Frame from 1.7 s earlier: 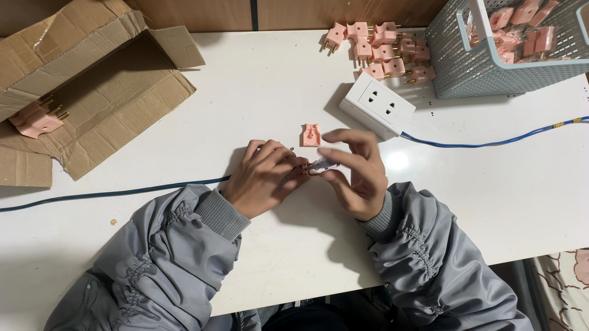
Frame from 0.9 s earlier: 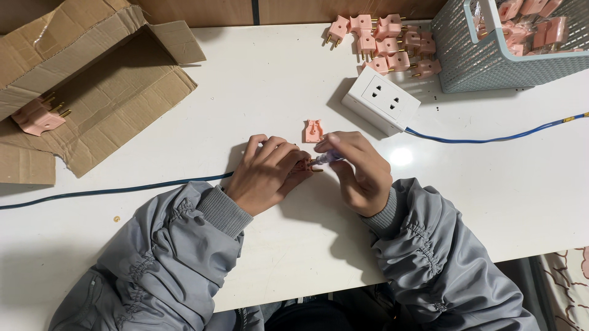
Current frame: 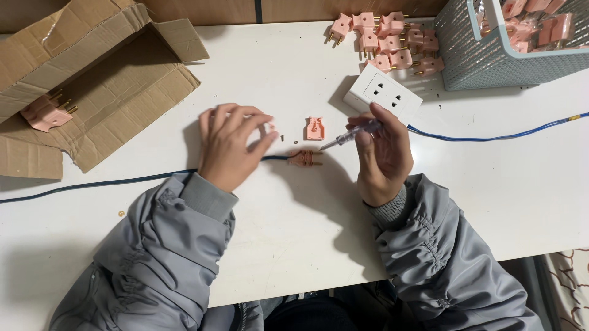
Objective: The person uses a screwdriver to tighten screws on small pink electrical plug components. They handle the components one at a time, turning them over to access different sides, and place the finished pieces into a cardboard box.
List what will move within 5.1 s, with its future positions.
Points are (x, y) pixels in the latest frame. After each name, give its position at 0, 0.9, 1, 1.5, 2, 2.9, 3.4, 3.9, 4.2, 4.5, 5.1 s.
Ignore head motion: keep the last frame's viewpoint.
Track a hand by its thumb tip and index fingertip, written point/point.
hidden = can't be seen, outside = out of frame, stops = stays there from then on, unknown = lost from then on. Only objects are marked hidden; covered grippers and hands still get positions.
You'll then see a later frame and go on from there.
clear-handled screwdriver: (350, 136) (334, 140) (335, 141) (334, 144) (328, 148) (328, 147) (330, 146) (328, 148) (330, 147) (327, 152) (332, 146)
small pink cable clamp: (270, 127) (258, 122) stops
left hand: (275, 136)/(269, 119) (310, 169)/(302, 151) (310, 169)/(305, 150) stops
right hand: (361, 134)/(374, 105) (339, 139)/(350, 121) (337, 142)/(351, 121) (330, 148)/(344, 128) (324, 153)/(333, 132) (337, 148)/(334, 129) (342, 147)/(338, 125) (340, 150)/(335, 130) (347, 147)/(336, 128) (331, 156)/(328, 135) (345, 149)/(336, 126)

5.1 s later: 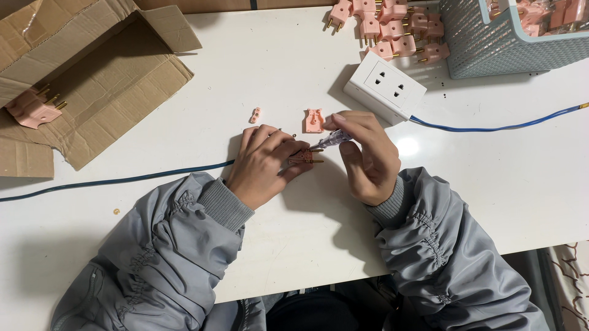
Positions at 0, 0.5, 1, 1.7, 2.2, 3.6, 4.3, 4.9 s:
clear-handled screwdriver: (331, 139) (331, 138) (331, 135) (334, 132) (336, 132) (329, 149) stops
left hand: (311, 166)/(307, 147) (312, 166)/(307, 146) (310, 166)/(307, 145) (311, 166)/(306, 136) (311, 166)/(300, 148) (312, 167)/(304, 153) (313, 165)/(305, 155) (316, 167)/(305, 158)
right hand: (346, 142)/(335, 118) (340, 143)/(336, 113) (339, 141)/(341, 107) (339, 138)/(346, 100) (338, 138)/(350, 99) (331, 153)/(330, 129) (341, 151)/(333, 128) (342, 151)/(335, 126)

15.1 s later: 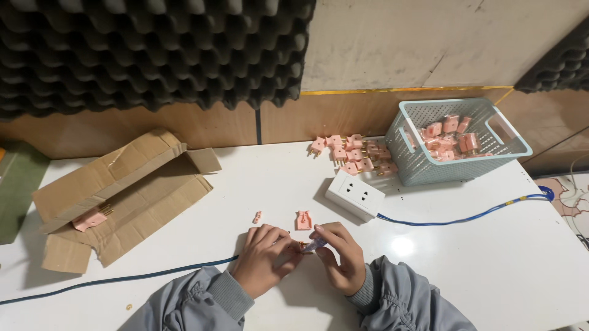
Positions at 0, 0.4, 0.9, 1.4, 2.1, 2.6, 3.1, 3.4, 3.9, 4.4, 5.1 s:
clear-handled screwdriver: (315, 245) (314, 247) (315, 246) (317, 242) (316, 239) stops
left hand: (301, 258)/(295, 251) (296, 259)/(295, 251) (298, 259)/(295, 252) (300, 259)/(296, 253) (299, 259)/(294, 244) (296, 260)/(295, 237) stops
right hand: (324, 246)/(317, 228) (318, 252)/(315, 230) (317, 256)/(315, 229) (327, 246)/(319, 224) (322, 243)/(319, 219) (327, 234)/(329, 213) (325, 232)/(328, 216) (322, 236)/(326, 220) (324, 236)/(324, 221) (326, 235)/(321, 220) (328, 235)/(323, 215)

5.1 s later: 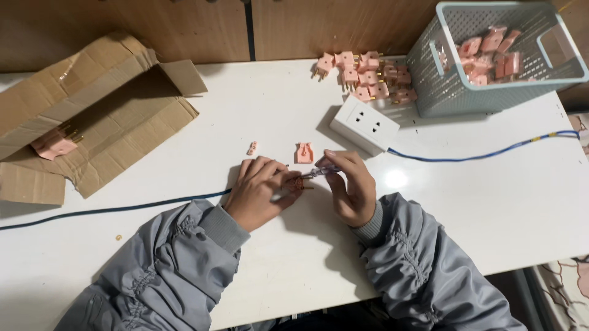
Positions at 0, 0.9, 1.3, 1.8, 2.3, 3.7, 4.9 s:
clear-handled screwdriver: (321, 171) (321, 169) (327, 175) (330, 167) (326, 170) (324, 166) (315, 142)
left hand: (299, 194)/(298, 176) (298, 196)/(297, 176) (301, 196)/(299, 178) (300, 194)/(296, 177) (298, 192)/(296, 177) (298, 194)/(296, 176) (290, 185)/(298, 167)
right hand: (332, 172)/(328, 150) (330, 172)/(330, 148) (335, 175)/(339, 155) (335, 167)/(340, 150) (328, 170)/(333, 154) (323, 171)/(332, 139) (302, 183)/(305, 161)

